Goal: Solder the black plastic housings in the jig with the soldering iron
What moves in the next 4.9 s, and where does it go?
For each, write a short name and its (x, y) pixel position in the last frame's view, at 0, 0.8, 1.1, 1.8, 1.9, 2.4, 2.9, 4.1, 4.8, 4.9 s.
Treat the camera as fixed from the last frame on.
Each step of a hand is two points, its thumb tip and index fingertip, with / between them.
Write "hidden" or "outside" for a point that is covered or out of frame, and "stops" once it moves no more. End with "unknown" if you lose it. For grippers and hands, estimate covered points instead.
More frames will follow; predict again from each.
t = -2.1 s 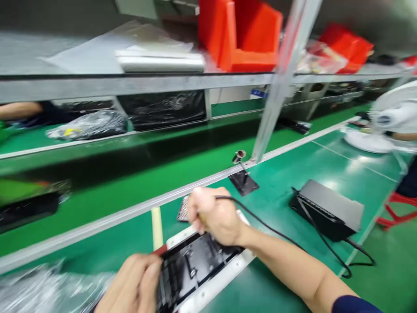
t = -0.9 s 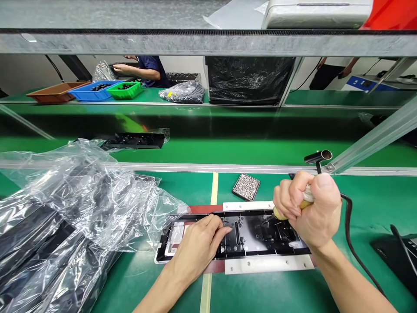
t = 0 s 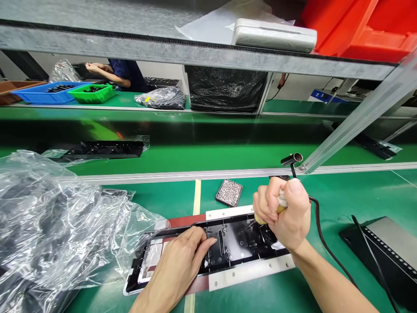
left hand: (210, 236)/(203, 248) (213, 237)/(204, 249) (213, 237)/(205, 249) (214, 239)/(215, 239) (214, 239)/(216, 238) (215, 239)/(216, 238) stops
right hand: (288, 175)/(277, 210) (288, 176)/(281, 212) (287, 177)/(282, 213) (290, 180)/(284, 217) (291, 181)/(285, 217) (291, 179)/(284, 220) (294, 179)/(286, 219) stops

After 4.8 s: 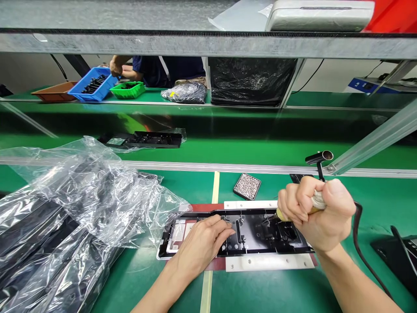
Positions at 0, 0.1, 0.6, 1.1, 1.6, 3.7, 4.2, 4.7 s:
yellow-handled soldering iron: (289, 210) (288, 210) (300, 206) (305, 208) (290, 231) hidden hidden hidden
left hand: (231, 229)/(232, 231) (231, 229)/(232, 231) (231, 229)/(232, 232) (231, 229)/(232, 231) (234, 228)/(236, 228) (241, 227)/(238, 220) stops
right hand: (322, 176)/(311, 214) (321, 175)/(313, 215) (344, 167)/(335, 205) (359, 170)/(348, 208) (364, 185)/(347, 244) unknown

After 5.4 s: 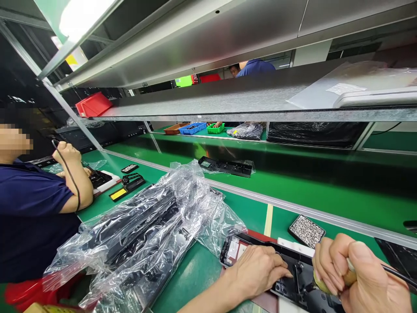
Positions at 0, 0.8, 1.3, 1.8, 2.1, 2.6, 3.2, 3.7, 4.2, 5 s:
yellow-handled soldering iron: (326, 277) (333, 280) (330, 271) (329, 268) (325, 263) (325, 272) (327, 271) (338, 281) (335, 277) (345, 279)
left hand: (293, 278)/(289, 270) (285, 237)/(292, 243) unknown
right hand: (343, 243)/(339, 274) (340, 237)/(303, 234) (329, 234)/(295, 216) (337, 239)/(297, 216) (331, 235)/(288, 226) (317, 237)/(293, 246) (321, 245)/(304, 261) (357, 264)/(297, 240) (324, 248)/(308, 222) (329, 248)/(311, 249)

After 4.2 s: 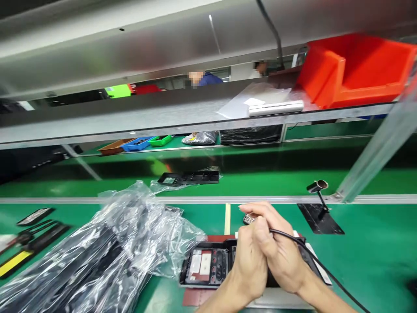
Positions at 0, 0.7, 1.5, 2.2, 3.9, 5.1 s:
yellow-handled soldering iron: (263, 246) (265, 245) (260, 249) (256, 247) (254, 244) (253, 241)
left hand: (267, 225)/(274, 245) (274, 225)/(270, 244) (265, 233)/(263, 247) (235, 231)/(266, 237) unknown
right hand: (254, 227)/(244, 210) (254, 226)/(245, 232) (238, 236)/(234, 240) (249, 230)/(232, 241) (244, 223)/(229, 239) (248, 222)/(228, 235)

